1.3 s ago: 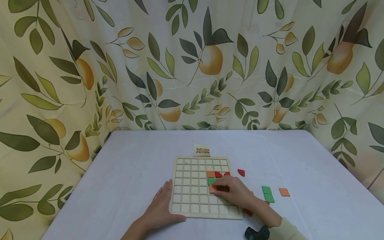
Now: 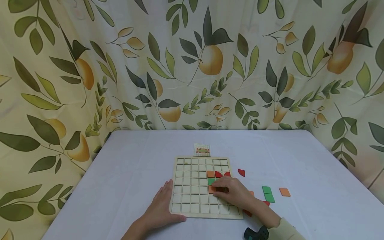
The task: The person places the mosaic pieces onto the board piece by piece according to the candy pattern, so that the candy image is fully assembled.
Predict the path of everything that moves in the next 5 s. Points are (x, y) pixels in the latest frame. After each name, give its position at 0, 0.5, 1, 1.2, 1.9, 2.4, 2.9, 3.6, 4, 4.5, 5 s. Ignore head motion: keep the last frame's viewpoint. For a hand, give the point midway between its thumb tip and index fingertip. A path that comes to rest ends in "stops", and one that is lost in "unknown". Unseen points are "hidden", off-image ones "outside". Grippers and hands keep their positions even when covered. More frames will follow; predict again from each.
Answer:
orange square tile: (251, 193) (251, 193) (251, 193) (251, 193) (251, 193) (249, 194) (249, 192) (241, 188) (231, 184) (223, 181) (215, 178)
right hand: (218, 190) (224, 188) (236, 188) (242, 189) (254, 192) (254, 192) (254, 192) (246, 187) (236, 184) (227, 180) (219, 178)

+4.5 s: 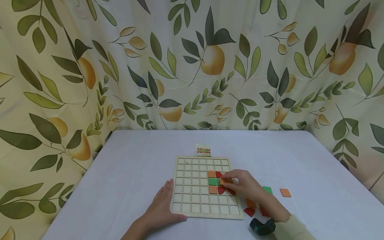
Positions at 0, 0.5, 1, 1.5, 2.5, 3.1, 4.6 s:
orange square tile: (224, 181) (216, 178) (208, 175) (204, 174) stops
right hand: (227, 180) (220, 178) (212, 174) (210, 173) (208, 173) (208, 174) (247, 180)

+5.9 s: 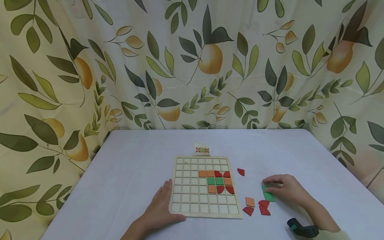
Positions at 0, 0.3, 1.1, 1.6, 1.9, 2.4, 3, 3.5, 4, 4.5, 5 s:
green square tile: (266, 188) (266, 188) (266, 187) (263, 185) (254, 183) (244, 182) (230, 181) (219, 180) (210, 180) (204, 181) (202, 181)
right hand: (269, 186) (269, 186) (270, 186) (267, 185) (259, 182) (250, 181) (234, 180) (224, 180) (215, 180) (209, 180) (208, 181)

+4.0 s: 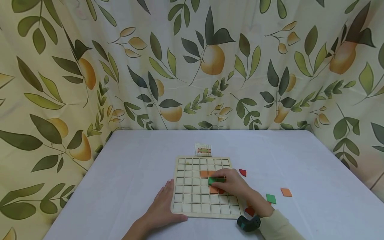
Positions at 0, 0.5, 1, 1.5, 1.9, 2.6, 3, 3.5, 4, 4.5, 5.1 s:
green square tile: (212, 181) (206, 181) stops
right hand: (216, 180) (211, 180) (209, 181) (209, 181) (210, 181) (227, 182) (241, 182) (253, 182) (270, 186) (284, 189) (290, 192)

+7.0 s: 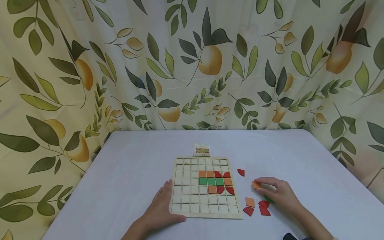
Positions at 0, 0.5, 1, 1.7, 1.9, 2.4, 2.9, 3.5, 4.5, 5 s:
orange square tile: (256, 185) (241, 183) (226, 183) (210, 188) (208, 189) (205, 189) stops
right hand: (261, 184) (246, 183) (230, 183) (214, 187) (211, 188) (209, 189) (208, 189) (209, 188) (241, 171) (244, 172)

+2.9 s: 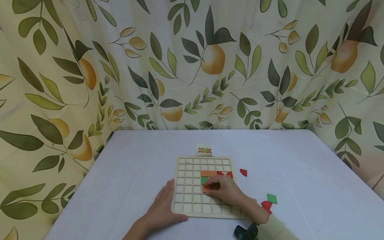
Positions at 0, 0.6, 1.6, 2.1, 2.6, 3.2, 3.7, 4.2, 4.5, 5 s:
red quarter-circle tile: (244, 172) (244, 172) (244, 172) (243, 172) (245, 172) (246, 174) (248, 174) (240, 172) (234, 171) (223, 169)
right hand: (211, 189) (211, 188) (244, 171) (246, 172) (247, 173) (251, 174) (253, 174) (246, 171) (240, 170) (229, 168)

